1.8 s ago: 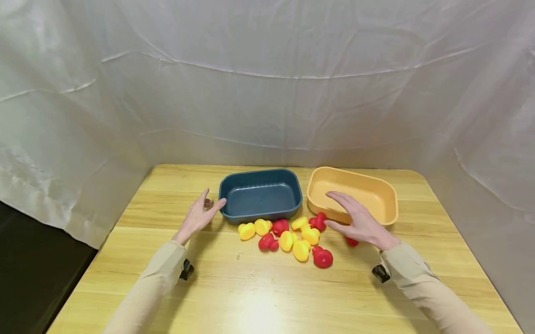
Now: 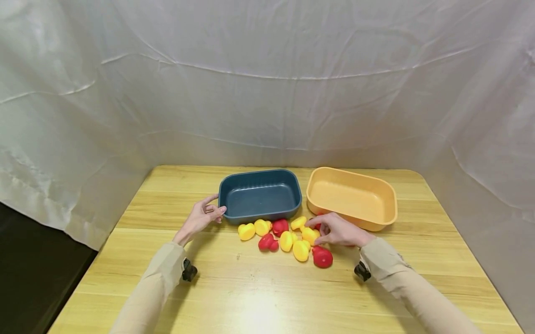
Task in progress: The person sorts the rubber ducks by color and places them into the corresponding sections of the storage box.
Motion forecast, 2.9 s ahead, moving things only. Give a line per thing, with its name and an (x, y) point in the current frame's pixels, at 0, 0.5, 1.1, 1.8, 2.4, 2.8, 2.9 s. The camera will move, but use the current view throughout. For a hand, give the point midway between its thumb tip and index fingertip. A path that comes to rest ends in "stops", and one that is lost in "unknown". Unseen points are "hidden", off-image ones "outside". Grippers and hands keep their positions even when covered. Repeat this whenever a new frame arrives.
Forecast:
yellow rubber duck: (311, 236) (311, 236) (310, 231) (298, 215) (279, 202) (266, 200) (263, 199)
right hand: (310, 236) (310, 237) (310, 231) (299, 216) (280, 202) (267, 198) (265, 198)

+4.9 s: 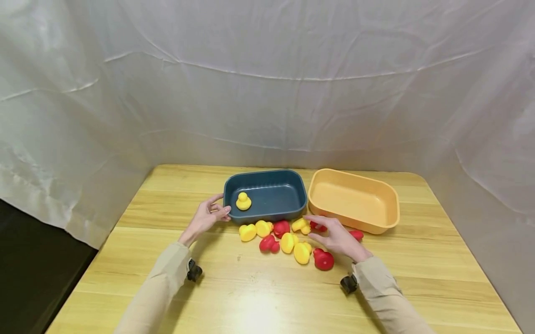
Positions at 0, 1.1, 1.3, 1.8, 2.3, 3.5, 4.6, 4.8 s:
yellow rubber duck: (302, 226) (305, 235) (305, 235) (305, 235) (304, 232) (292, 215) (276, 200) hidden
right hand: (307, 228) (307, 236) (306, 237) (306, 238) (304, 235) (293, 217) (276, 201) unknown

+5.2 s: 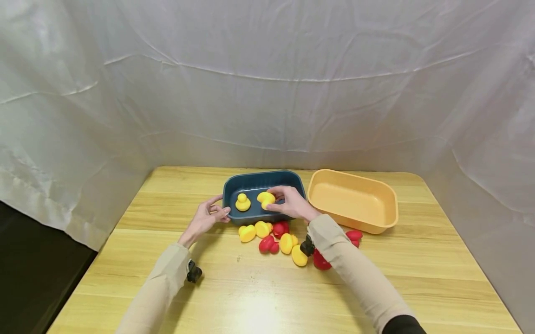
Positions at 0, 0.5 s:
yellow rubber duck: (266, 200) (261, 210)

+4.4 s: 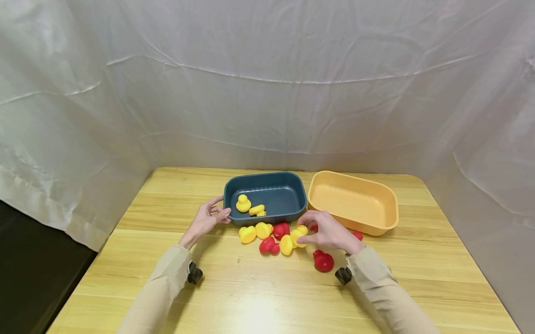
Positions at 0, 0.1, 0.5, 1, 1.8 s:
yellow rubber duck: (299, 237) (298, 234) (294, 221) (289, 208) (285, 198)
right hand: (299, 234) (298, 232) (294, 220) (289, 207) (284, 196)

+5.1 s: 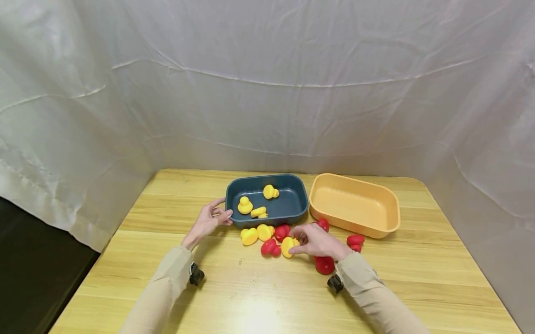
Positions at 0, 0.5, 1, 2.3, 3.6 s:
yellow rubber duck: (289, 247) (289, 247) (289, 239) (292, 205) (287, 189)
right hand: (290, 246) (290, 246) (292, 239) (295, 205) (290, 189)

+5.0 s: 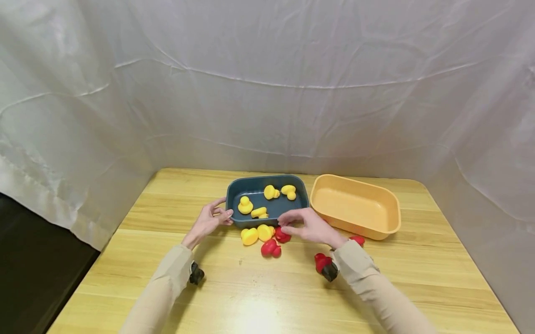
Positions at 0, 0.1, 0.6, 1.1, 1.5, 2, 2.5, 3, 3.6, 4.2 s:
red rubber duck: (271, 249) (271, 249) (271, 249) (271, 249) (271, 249) (272, 252) (274, 256) stops
right hand: (281, 227) (279, 230) (271, 232) (269, 234) (268, 235) (269, 236) (269, 238) stops

